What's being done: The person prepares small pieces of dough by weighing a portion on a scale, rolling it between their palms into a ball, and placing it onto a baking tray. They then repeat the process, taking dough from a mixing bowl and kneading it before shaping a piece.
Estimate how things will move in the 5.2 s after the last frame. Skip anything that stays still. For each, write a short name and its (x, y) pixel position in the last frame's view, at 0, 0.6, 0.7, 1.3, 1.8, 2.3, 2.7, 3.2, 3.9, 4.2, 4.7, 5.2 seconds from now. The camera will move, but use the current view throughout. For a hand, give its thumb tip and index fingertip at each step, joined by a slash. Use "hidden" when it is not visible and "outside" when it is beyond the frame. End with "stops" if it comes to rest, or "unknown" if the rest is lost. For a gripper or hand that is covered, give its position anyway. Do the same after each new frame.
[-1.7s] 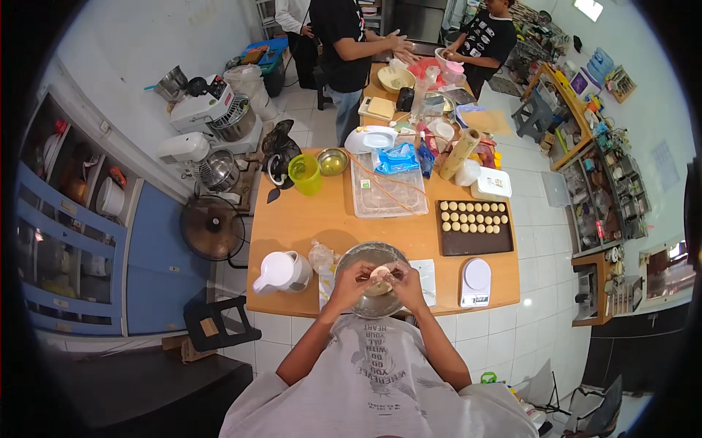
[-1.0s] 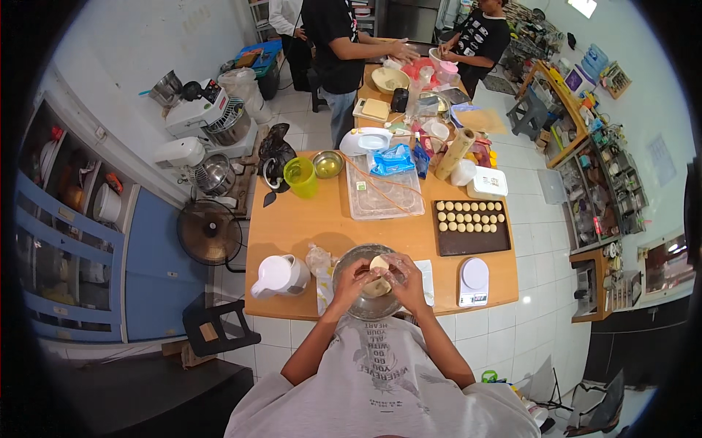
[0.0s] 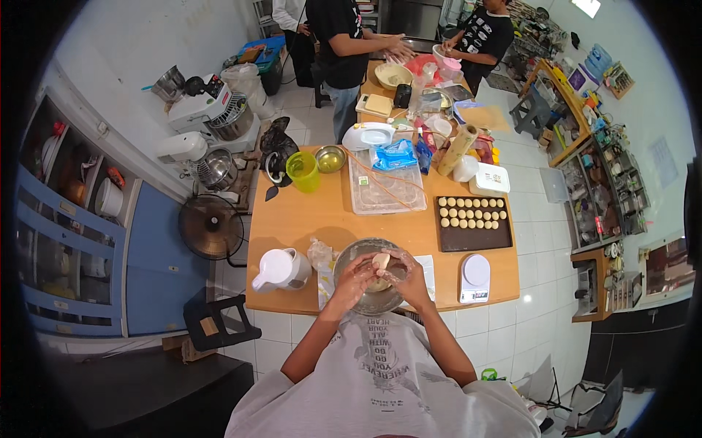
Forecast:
small pale dough ball: (381, 261) (382, 260) (382, 262) (383, 256) (380, 265) (374, 274) (371, 277) (365, 268) (360, 267) (356, 265) (353, 268) (362, 265)
left hand: (374, 269)/(376, 254) (375, 269)/(376, 257) (377, 270)/(378, 260) (381, 264)/(380, 253) (379, 273)/(377, 262) (369, 282)/(371, 272) (367, 281)/(373, 272) (361, 269)/(365, 262) (364, 276)/(363, 264) (358, 270)/(358, 261) (349, 274)/(353, 264) (359, 271)/(360, 262)
right hand: (379, 273)/(385, 254) (384, 267)/(385, 259) (386, 268)/(387, 261) (386, 261)/(387, 254) (386, 269)/(387, 264) (378, 282)/(373, 268) (376, 277)/(374, 268) (373, 275)/(371, 261) (368, 273)/(367, 264) (362, 279)/(361, 264) (363, 277)/(363, 266) (367, 271)/(369, 259)

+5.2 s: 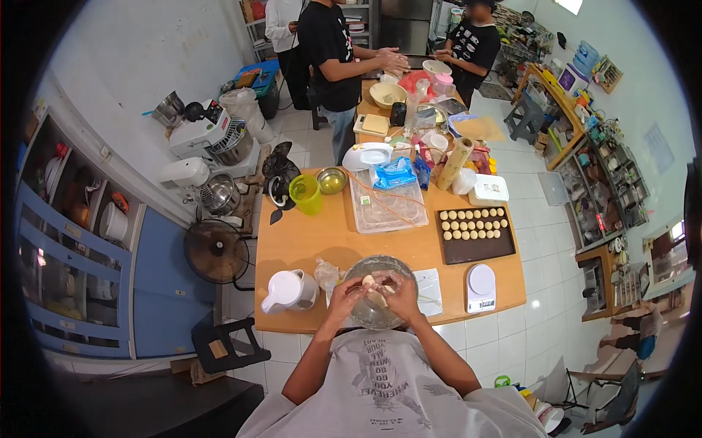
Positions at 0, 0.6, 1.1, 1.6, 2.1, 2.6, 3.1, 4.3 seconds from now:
small pale dough ball: (369, 281) (379, 286) (359, 257) (364, 247) (364, 250) (370, 261) (370, 265) (377, 274)
left hand: (366, 288)/(366, 279) (378, 292)/(379, 284) (354, 258)/(357, 251) (357, 248)/(361, 232) (359, 253)/(362, 237) (358, 258)/(367, 250) (364, 266)/(371, 256) (376, 276)/(380, 265)
right hand: (375, 288)/(375, 275) (383, 289)/(381, 281) (369, 265)/(365, 251) (379, 263)/(374, 238) (381, 258)/(373, 243) (382, 268)/(371, 252) (386, 271)/(377, 260) (387, 281)/(386, 271)

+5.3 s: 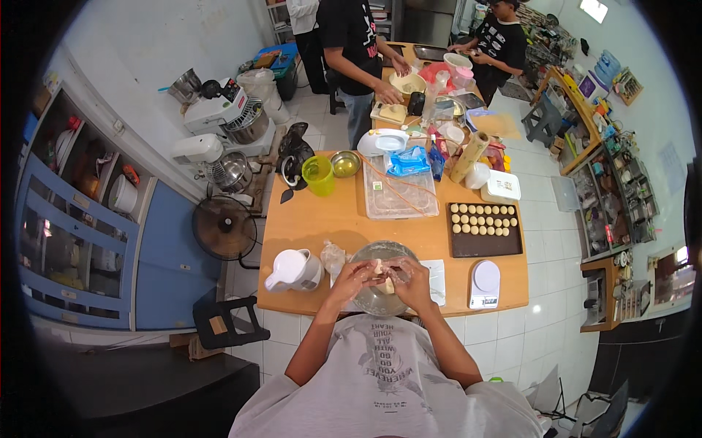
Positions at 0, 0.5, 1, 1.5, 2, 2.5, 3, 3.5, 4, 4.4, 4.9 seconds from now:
small pale dough ball: (377, 266) (387, 262) (381, 264) (387, 270) (381, 242) (383, 248) (386, 239) (388, 240) (388, 245) stops
left hand: (372, 263)/(382, 264) (385, 268)/(392, 261) (381, 268)/(385, 254) (385, 272)/(389, 260) (372, 244)/(383, 228) (378, 250)/(387, 238) (381, 244)/(383, 231) (382, 240)/(389, 234) (383, 243)/(392, 239) stops
right hand: (387, 272)/(388, 262) (394, 266)/(397, 261) (394, 266)/(392, 259) (397, 270)/(399, 268) (396, 251)/(396, 233) (399, 253)/(392, 239) (397, 249)/(396, 235) (401, 244)/(398, 233) (401, 247)/(396, 235) (399, 248)/(398, 240) (401, 254)/(401, 243)

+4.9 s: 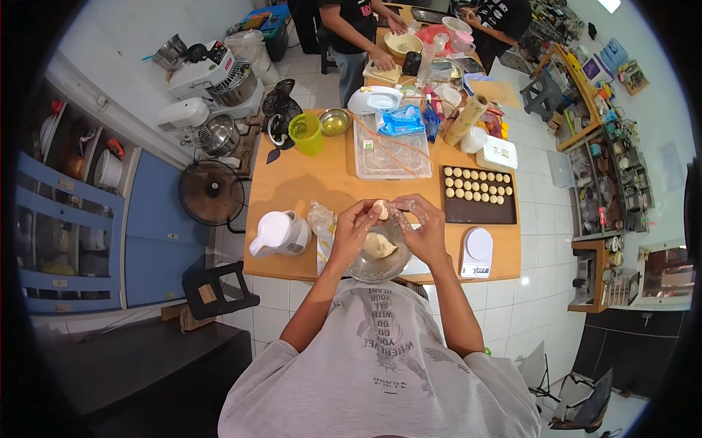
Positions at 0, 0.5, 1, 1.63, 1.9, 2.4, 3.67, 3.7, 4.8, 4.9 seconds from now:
small pale dough ball: (381, 209) (377, 212) (380, 225) (382, 236) (387, 238) (420, 244) hidden hidden hidden hidden
left hand: (377, 207)/(384, 203) (374, 207)/(383, 207) (376, 215)/(384, 225) (379, 234)/(386, 233) (385, 241)/(390, 235) (414, 243)/(419, 234) (484, 218)/(493, 202) (478, 216)/(489, 201) (439, 209)/(458, 190) (450, 211)/(468, 195)
right hand: (393, 216)/(393, 205) (388, 219)/(390, 208) (390, 229)/(392, 219) (390, 243)/(389, 234) (391, 245)/(392, 230) (420, 251)/(424, 238) (484, 230)/(484, 210) (480, 232)/(480, 213) (467, 230)/(460, 205) (467, 228)/(459, 204)

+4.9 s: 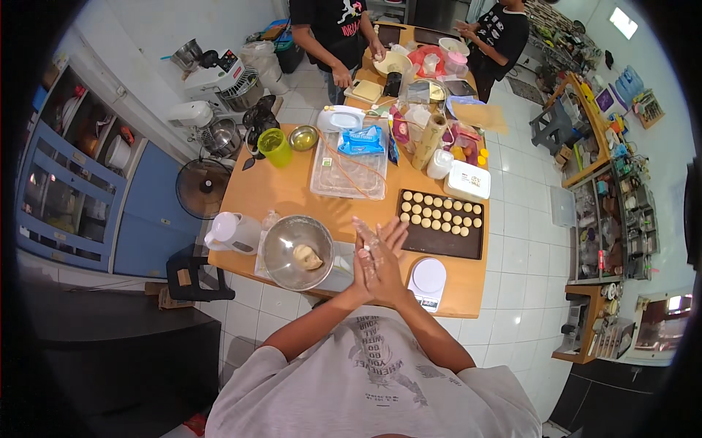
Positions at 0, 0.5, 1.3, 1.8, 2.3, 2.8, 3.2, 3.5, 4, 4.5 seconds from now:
left hand: (356, 232)/(391, 219) (340, 229)/(374, 211) (351, 228)/(383, 212) (341, 225)/(376, 208) (346, 231)/(382, 216) (339, 227)/(376, 211) (336, 231)/(370, 212) (336, 229)/(374, 213) (344, 234)/(383, 220) (344, 230)/(383, 216)
right hand: (366, 251)/(362, 226) (360, 255)/(356, 230) (363, 243)/(362, 220) (354, 251)/(349, 228) (356, 252)/(352, 226) (359, 252)/(354, 229) (355, 255)/(350, 232) (358, 252)/(353, 231) (359, 259)/(352, 238) (366, 254)/(363, 232)

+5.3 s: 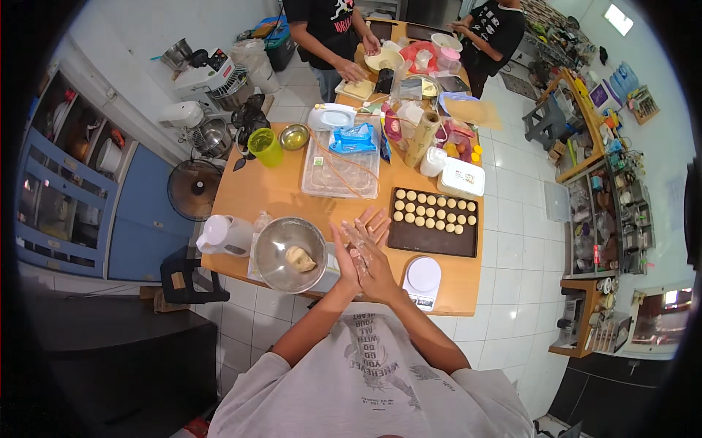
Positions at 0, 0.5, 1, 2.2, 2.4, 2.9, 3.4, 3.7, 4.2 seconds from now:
small pale dough ball: hidden hidden hidden (420, 250) (433, 265) (467, 269) (465, 237) stops
left hand: (333, 226)/(374, 210) (341, 232)/(379, 218) (346, 236)/(384, 226) (411, 207)/(440, 215) (430, 225)/(445, 236) (462, 259)/(464, 263) (463, 232)/(462, 237) (461, 228)/(461, 236) (460, 233)/(454, 235)
right hand: (361, 251)/(357, 227) (364, 247)/(360, 224) (367, 249)/(364, 226) (418, 262)/(426, 244) (432, 273)/(435, 261) (463, 275)/(465, 266) (465, 244)/(467, 232) stops

